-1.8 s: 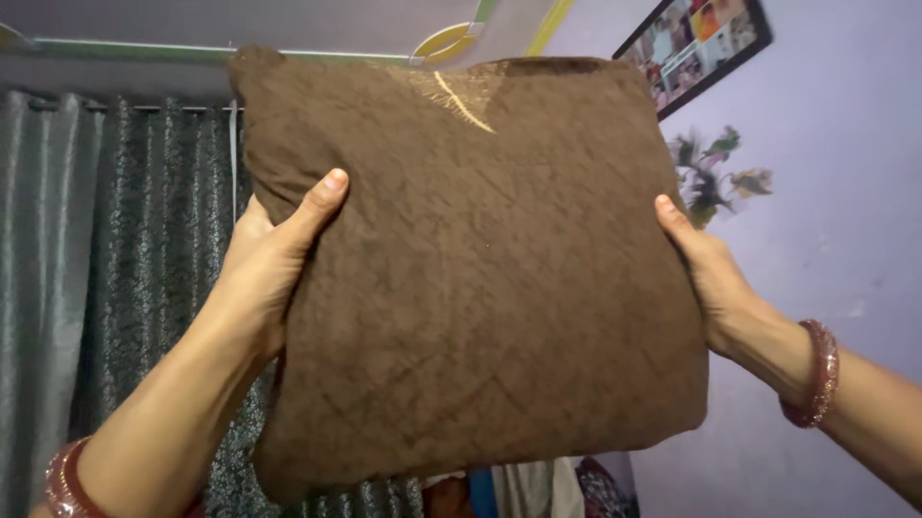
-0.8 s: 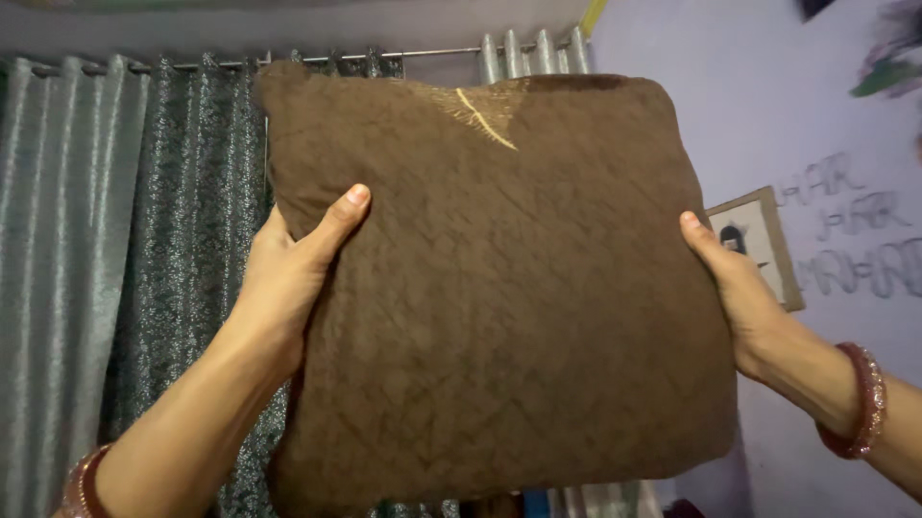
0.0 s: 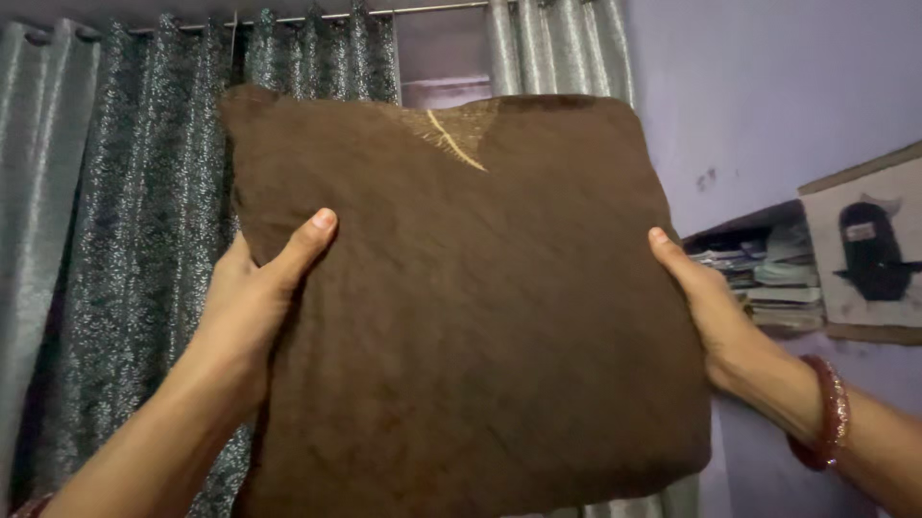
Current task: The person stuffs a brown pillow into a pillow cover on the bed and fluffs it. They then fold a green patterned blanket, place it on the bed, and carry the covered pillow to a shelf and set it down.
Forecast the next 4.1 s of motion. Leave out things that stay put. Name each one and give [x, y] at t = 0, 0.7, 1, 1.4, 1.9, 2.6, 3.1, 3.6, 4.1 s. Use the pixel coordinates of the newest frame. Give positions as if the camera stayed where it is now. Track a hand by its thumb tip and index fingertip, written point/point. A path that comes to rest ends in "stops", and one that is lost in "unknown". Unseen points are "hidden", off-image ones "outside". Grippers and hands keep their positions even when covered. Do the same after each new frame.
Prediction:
brown pillow with gold leaf motif: [475, 309] [479, 309] [474, 297] [460, 295] [456, 299] [503, 313] [519, 333] [550, 357] [566, 413]
left hand: [325, 218]/[318, 212] [350, 230]/[341, 220] [356, 233]/[344, 223] [357, 235]/[345, 221] [366, 253]/[356, 244] [433, 276]/[423, 267] [467, 302]/[447, 294] [502, 340]/[485, 341] [514, 402]/[507, 411]
right hand: [656, 232]/[615, 257] [646, 252]/[611, 272] [633, 248]/[606, 269] [609, 248]/[593, 263] [602, 256]/[593, 278] [625, 281]/[612, 288] [598, 316]/[592, 330] [608, 338]/[618, 363] [626, 394]/[651, 409]

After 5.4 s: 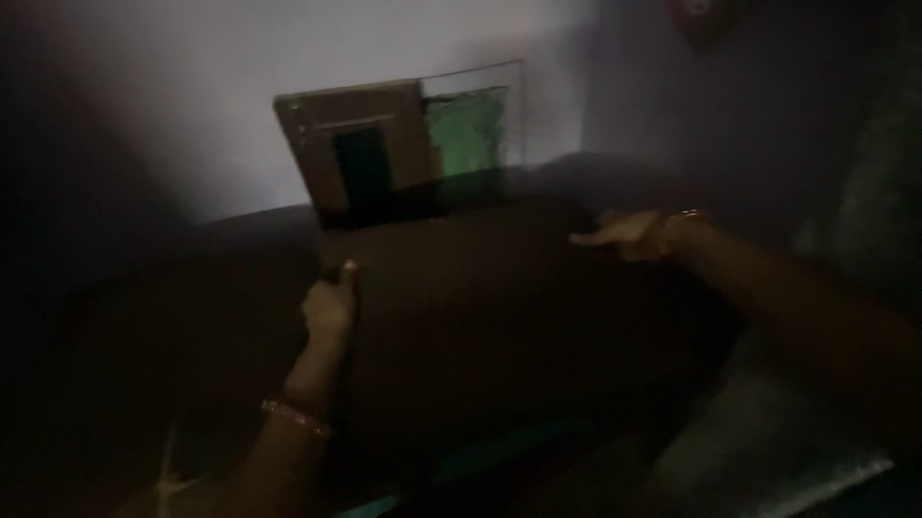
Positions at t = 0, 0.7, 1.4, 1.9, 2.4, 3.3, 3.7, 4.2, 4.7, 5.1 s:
brown pillow with gold leaf motif: [497, 324] [438, 388] [479, 372] [479, 372] [479, 372] hidden hidden hidden hidden hidden
left hand: [357, 265]/[336, 289] [387, 295]/[351, 257] [443, 284]/[416, 247] [365, 191]/[367, 140] outside unknown
right hand: [577, 240]/[605, 226] [415, 301]/[419, 259] [474, 285]/[481, 249] [378, 203]/[346, 70] unknown

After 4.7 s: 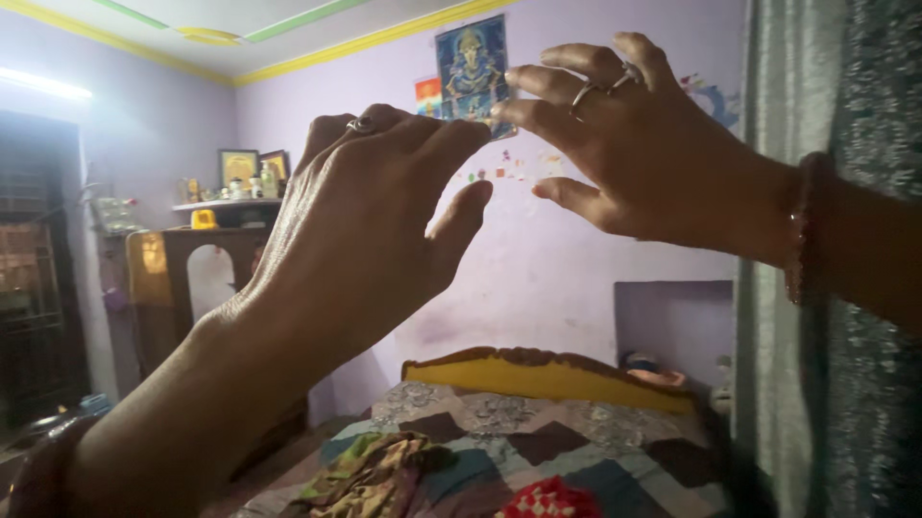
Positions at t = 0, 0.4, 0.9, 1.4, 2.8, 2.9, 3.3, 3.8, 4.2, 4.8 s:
left hand: [480, 194]/[482, 135] [412, 211]/[410, 162] [305, 211]/[308, 175] [253, 219]/[258, 190] [180, 229]/[188, 215] [168, 227]/[178, 212] [166, 236]/[169, 230] [164, 237]/[170, 228] [165, 239]/[173, 236] [192, 249]/[199, 239]
right hand: [542, 198]/[511, 108] [466, 211]/[431, 131] [381, 219]/[348, 154] [330, 218]/[296, 167] [248, 222]/[211, 181] [242, 218]/[208, 179] [232, 221]/[202, 183] [226, 230]/[205, 196] [225, 229]/[206, 199] [241, 240]/[232, 211]

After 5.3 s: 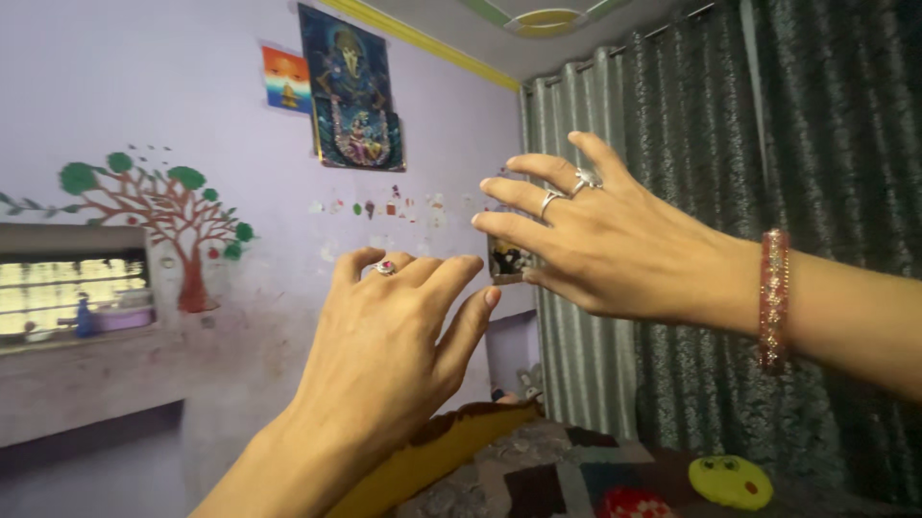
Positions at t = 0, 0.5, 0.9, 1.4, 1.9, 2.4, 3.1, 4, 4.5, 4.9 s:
left hand: [486, 295]/[468, 276] [503, 256]/[491, 244] [530, 249]/[524, 233] [568, 266]/[570, 250] [601, 387]/[605, 363] outside/[606, 502] outside outside outside outside
right hand: [530, 283]/[479, 214] [563, 272]/[511, 211] [599, 274]/[553, 215] [630, 302]/[597, 249] [640, 424]/[629, 360] outside/[625, 512] outside outside outside outside

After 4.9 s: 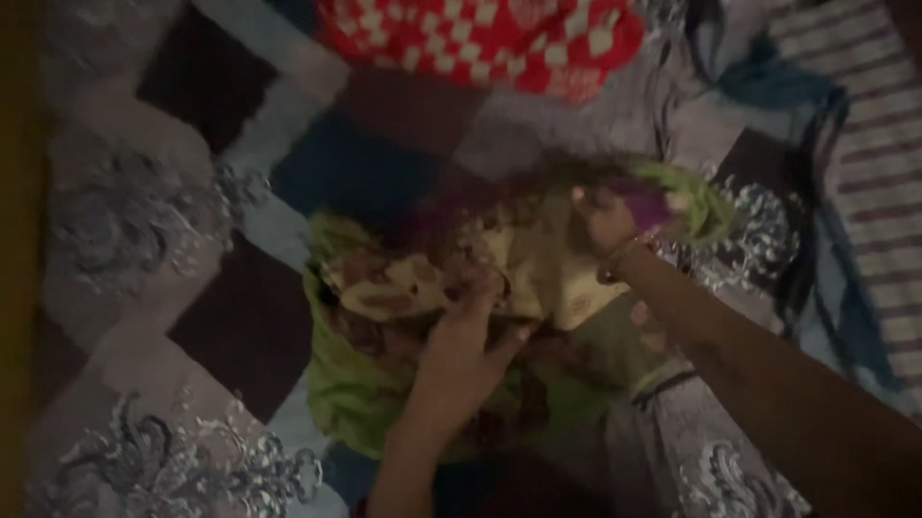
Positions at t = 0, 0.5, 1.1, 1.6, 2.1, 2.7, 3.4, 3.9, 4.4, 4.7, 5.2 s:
left hand: [524, 334]/[497, 284] [330, 132]/outside unknown
right hand: [573, 202]/[578, 206] [342, 66]/[322, 74] unknown

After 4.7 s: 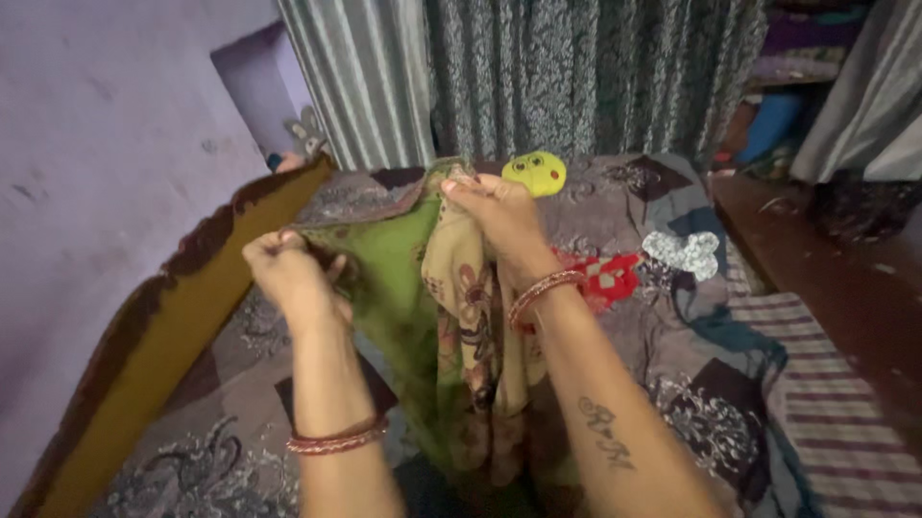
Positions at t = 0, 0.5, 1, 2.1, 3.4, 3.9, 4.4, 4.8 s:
green and beige patterned blanket: [444, 331] [470, 374] [469, 360] [428, 374] [442, 400] [441, 399] [421, 392] [420, 396]
left hand: [289, 232]/[287, 233] [356, 260]/[358, 243] [340, 283]/[339, 276] [245, 260]/[230, 248] [365, 260]/[347, 252] [384, 258]/[372, 269] [315, 200]/[312, 234] [309, 210]/[300, 247]
right hand: [450, 182]/[451, 192] [500, 216]/[503, 214] [517, 202]/[518, 211] [445, 253]/[445, 235] [399, 292]/[402, 279] [399, 266]/[404, 278] [394, 290]/[395, 259] [384, 334]/[387, 322]

